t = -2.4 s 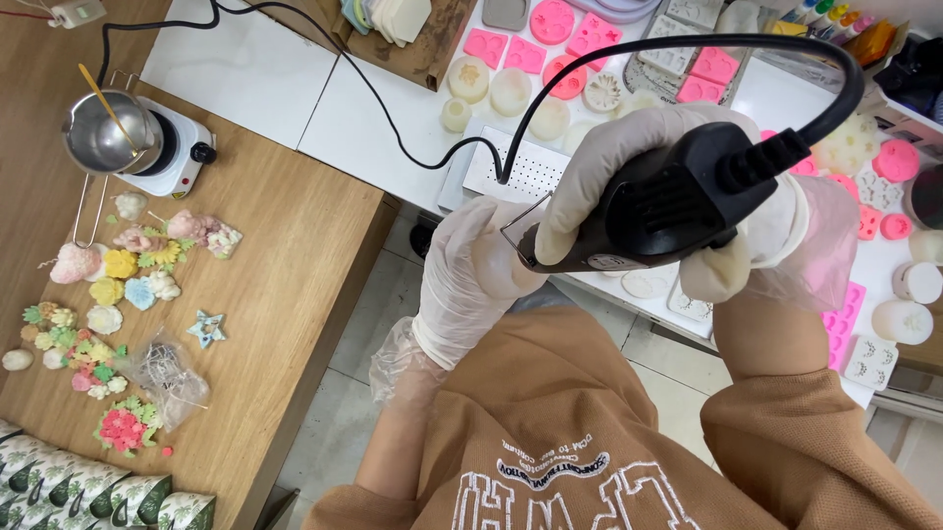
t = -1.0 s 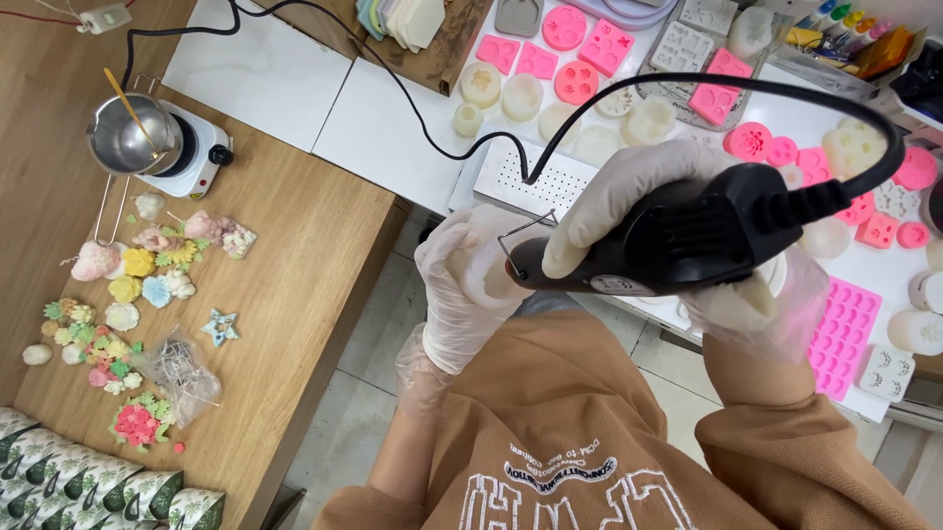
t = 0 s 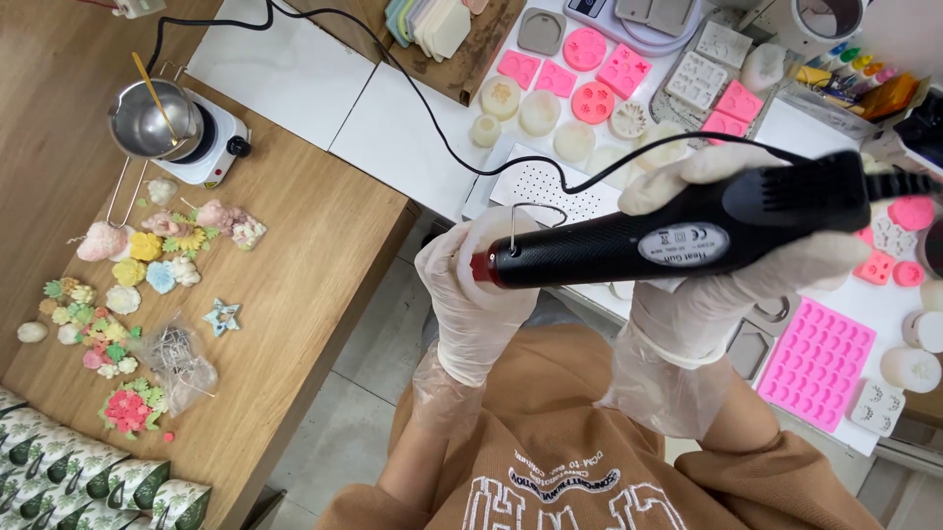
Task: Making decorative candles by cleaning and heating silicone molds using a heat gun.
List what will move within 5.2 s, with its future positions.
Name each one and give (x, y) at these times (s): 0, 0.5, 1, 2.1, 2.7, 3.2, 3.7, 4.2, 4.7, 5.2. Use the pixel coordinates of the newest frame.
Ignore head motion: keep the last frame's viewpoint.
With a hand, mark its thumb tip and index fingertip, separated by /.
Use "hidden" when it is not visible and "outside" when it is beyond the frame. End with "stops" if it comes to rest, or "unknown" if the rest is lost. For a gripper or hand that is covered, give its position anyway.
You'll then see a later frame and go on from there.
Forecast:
black heat gun with red nozzle: (670, 236) (604, 313) (498, 245) (334, 257) (315, 275) (308, 249) stops
translucent white cup-shaped silicone mold: (494, 258) (474, 283) (401, 315) (280, 415) (242, 415) (260, 379) (392, 306) (531, 199) (583, 166) (588, 159)
left hand: (532, 263)/(460, 231) (508, 287)/(450, 246) (449, 291)/(389, 288) (299, 402)/(252, 411) (282, 398)/(202, 425) (294, 360)/(209, 384) (420, 296)/(345, 317) (560, 214)/(503, 177) (597, 186)/(579, 120) (598, 182)/(583, 114)
right hand: (822, 285)/(667, 208) (675, 411)/(623, 242) (611, 194)/(536, 187) (339, 192)/(346, 218) (326, 227)/(336, 245) (347, 255)/(346, 261) (519, 275)/(526, 238) (556, 244)/(549, 213) (588, 188)/(591, 183) (595, 185)/(596, 184)

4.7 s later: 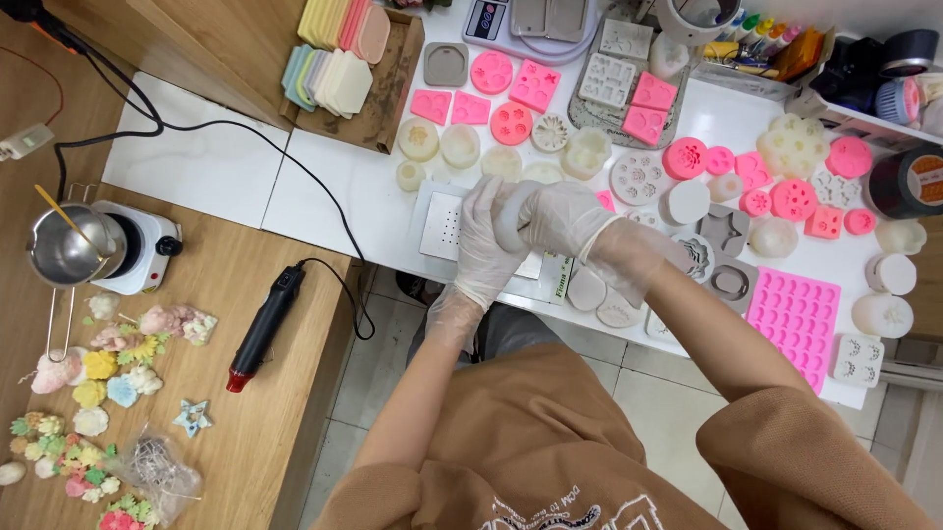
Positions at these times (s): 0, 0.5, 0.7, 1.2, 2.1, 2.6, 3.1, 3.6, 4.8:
translucent white cup-shaped silicone mold: (511, 216) (514, 209) (514, 212) (504, 200) (503, 195) (505, 216) (509, 217) (506, 216) (503, 212)
crumpled white tissue: hidden hidden hidden (543, 184) (571, 171) (590, 162) (586, 198) hidden (557, 170)
left hand: (532, 229)/(494, 178) (532, 225)/(497, 171) (536, 225)/(499, 175) (535, 223)/(485, 174) (536, 225)/(490, 168) (532, 261)/(472, 172) (538, 252)/(504, 184) (534, 239)/(499, 186) (534, 240)/(499, 181)
right hand: (521, 237)/(524, 229) (532, 226)/(534, 224) (530, 222)/(532, 222) (547, 213)/(547, 199) (526, 188)/(535, 185) (596, 181)/(610, 160) (598, 211)/(605, 203) (519, 217)/(531, 212) (567, 191)/(568, 181)

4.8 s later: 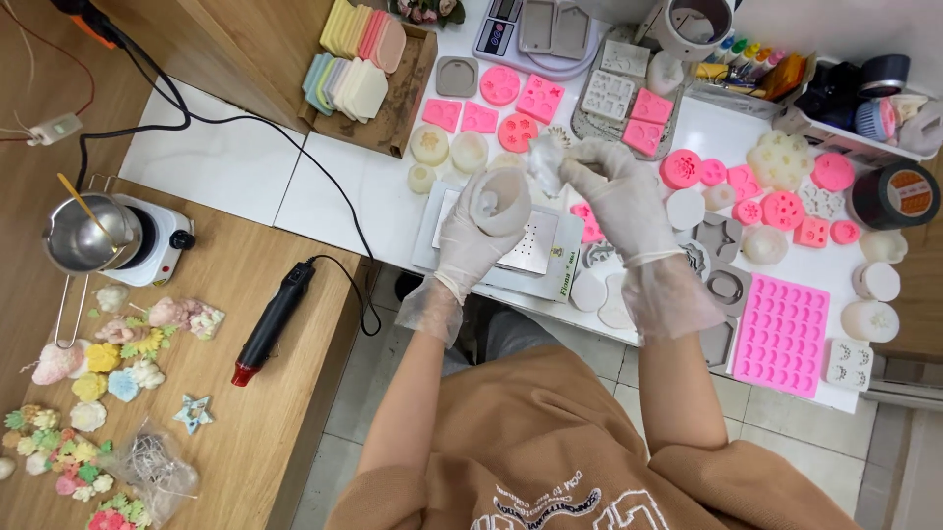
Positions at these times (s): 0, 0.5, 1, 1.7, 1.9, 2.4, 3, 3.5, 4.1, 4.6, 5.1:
black heat gun with red nozzle: (274, 322) (274, 322) (274, 322) (274, 322) (274, 322) (274, 322) (274, 322) (274, 322) (277, 333) (239, 269) (373, 155)
translucent white cup-shaped silicone mold: (498, 200) (471, 227) (492, 211) stops
crumpled white tissue: (548, 159) (564, 217) (580, 217) (599, 200) (562, 211) (479, 289) (439, 306) (462, 280) (553, 232) (597, 213) (590, 230)
left hand: (527, 228)/(493, 174) (433, 217)/(472, 197) (445, 203)/(523, 210) (475, 445)/(400, 411) (539, 481)/(425, 405) (491, 329)/(437, 246) (402, 301)/(401, 285) (351, 300)/(333, 284) (287, 300)/(280, 299) (161, 235)/(225, 209) (317, 139)/(328, 92)
right hand: (558, 178)/(558, 170) (578, 210)/(565, 201) (593, 210)/(579, 199) (612, 199)/(600, 180) (594, 214)/(569, 188) (494, 294)/(487, 245) (451, 294)/(443, 248) (462, 283)/(457, 264) (564, 218)/(562, 203) (612, 206)/(612, 187) (604, 223)/(601, 208)

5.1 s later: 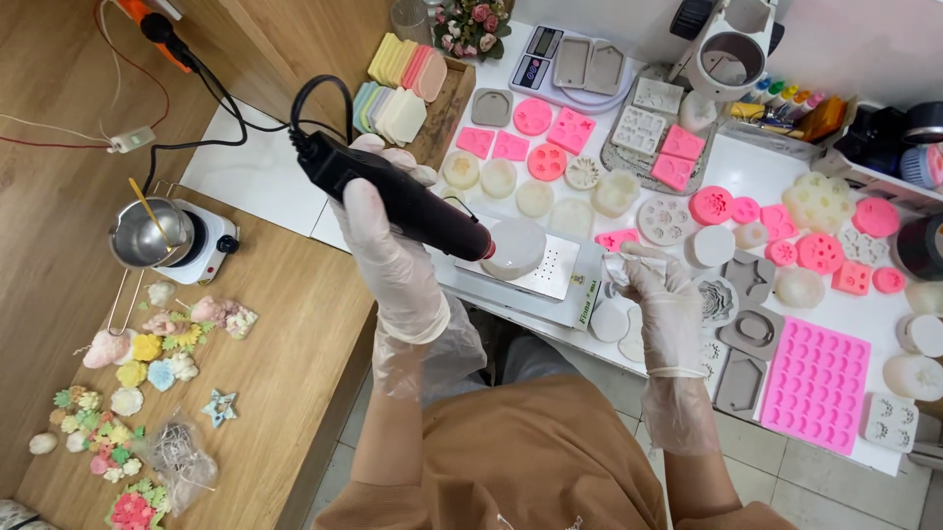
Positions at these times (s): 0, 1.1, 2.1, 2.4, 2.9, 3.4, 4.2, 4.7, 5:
black heat gun with red nozzle: (398, 199) (418, 200) (408, 197) (421, 201) (439, 206) (474, 202) (477, 202) (479, 193) (487, 184)
crumpled white tissue: (616, 269) (605, 265) (603, 267) (602, 268) (600, 268) (600, 268) (596, 270) stops
left hand: (350, 184)/(365, 143) (384, 181)/(390, 153) (367, 177)/(374, 148) (381, 182)/(388, 152) (410, 188)/(414, 155) (452, 184)/(450, 154) (465, 184)/(463, 161) (465, 170)/(462, 144) (475, 163)/(472, 138)
right hand: (630, 263)/(628, 248) (617, 260)/(615, 244) (615, 263)/(615, 248) (616, 262)/(613, 247) (613, 263)/(612, 247) (611, 262)/(609, 246) (610, 265)/(606, 250) stops

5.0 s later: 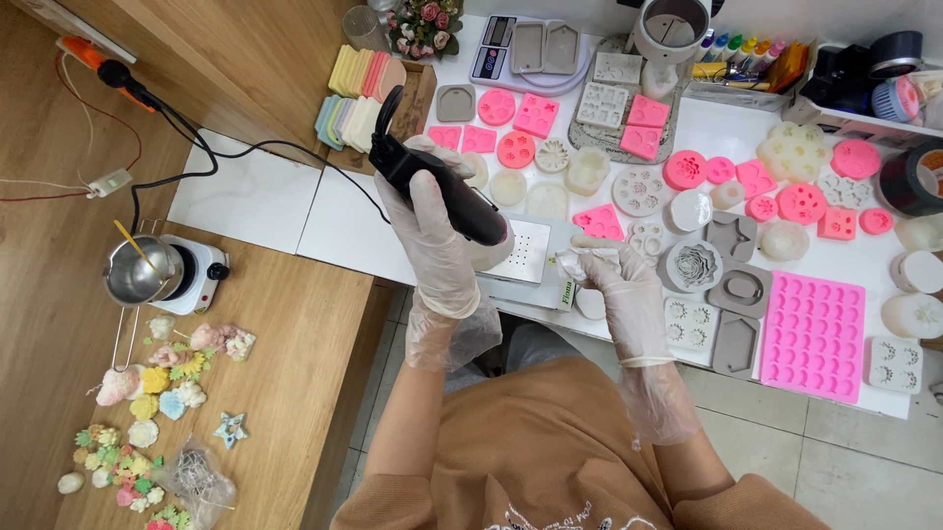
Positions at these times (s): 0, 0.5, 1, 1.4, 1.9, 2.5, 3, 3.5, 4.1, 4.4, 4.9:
black heat gun with red nozzle: (441, 191) (434, 180) (421, 162) (409, 164) (411, 167) (404, 181) (437, 191) (413, 179) (442, 149) (432, 147) (415, 161)
crumpled white tissue: (572, 265) (576, 261) (577, 260) (576, 260) (576, 259) (577, 260) (578, 261) (584, 260) (582, 257) (584, 256) (580, 241)
left hand: (423, 173)/(421, 147) (415, 155)/(415, 131) (396, 137)/(399, 118) (382, 135)/(383, 116) (386, 139)/(386, 119) (380, 158)/(383, 139) (419, 166)/(418, 147) (390, 153)/(392, 134) (431, 125)/(430, 110) (419, 119)/(418, 102) (398, 133)/(397, 118)
right hand: (581, 257)/(577, 241) (586, 255)/(583, 238) (587, 254)/(584, 238) (586, 253)/(582, 237) (587, 252)/(583, 238) (587, 255)/(584, 238) (589, 257)/(585, 240) (592, 254)/(590, 240) (590, 253)/(588, 239) (594, 250)/(591, 239) (584, 237)/(584, 223)

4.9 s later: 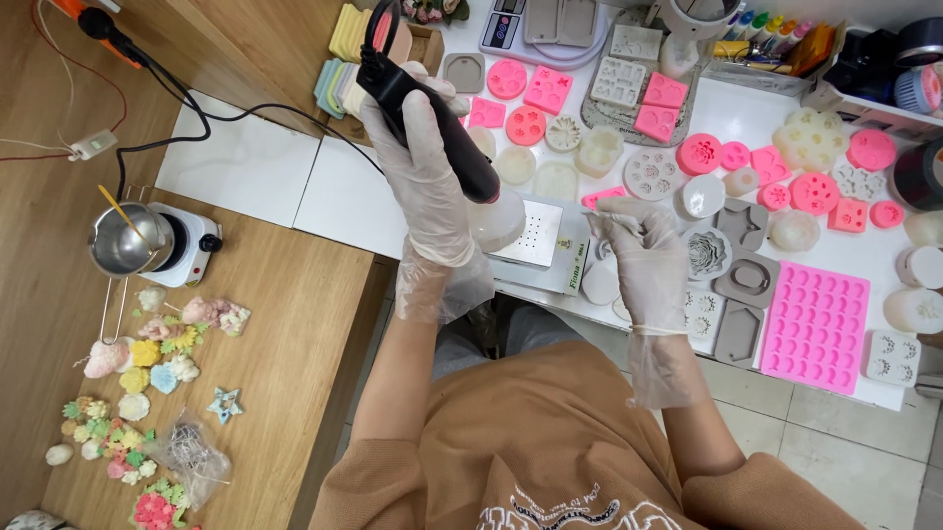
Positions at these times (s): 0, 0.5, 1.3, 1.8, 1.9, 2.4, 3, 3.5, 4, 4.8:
black heat gun with red nozzle: (432, 130) (366, 167) (366, 180) (388, 184) (400, 174) (377, 168) (298, 308) (278, 312) (284, 350) (284, 350)
translucent white cup-shaped silicone mold: (497, 219) (478, 222) (497, 220) (497, 220) (497, 220) (497, 220) (497, 220) (497, 220) (496, 220) (509, 222)
crumpled white tissue: (597, 225) hidden hidden (563, 201) (566, 207) (570, 212) hidden hidden hidden hidden
left hand: (416, 96)/(414, 78) (339, 142)/(342, 114) (336, 162)/(339, 132) (363, 163)/(367, 133) (374, 150)/(379, 125) (365, 144)/(361, 123) (292, 255)/(279, 263) (296, 302)/(265, 307) (506, 251)/(462, 194) (533, 247)/(485, 187)
right hand: (602, 222)/(602, 206) (514, 229)/(492, 203) (535, 208)/(526, 187) (569, 209)/(563, 185) (568, 210)/(562, 186) (570, 215)/(566, 193) (581, 225)/(577, 205) (530, 208)/(529, 191) (488, 254)/(454, 233) (565, 258)/(537, 247)

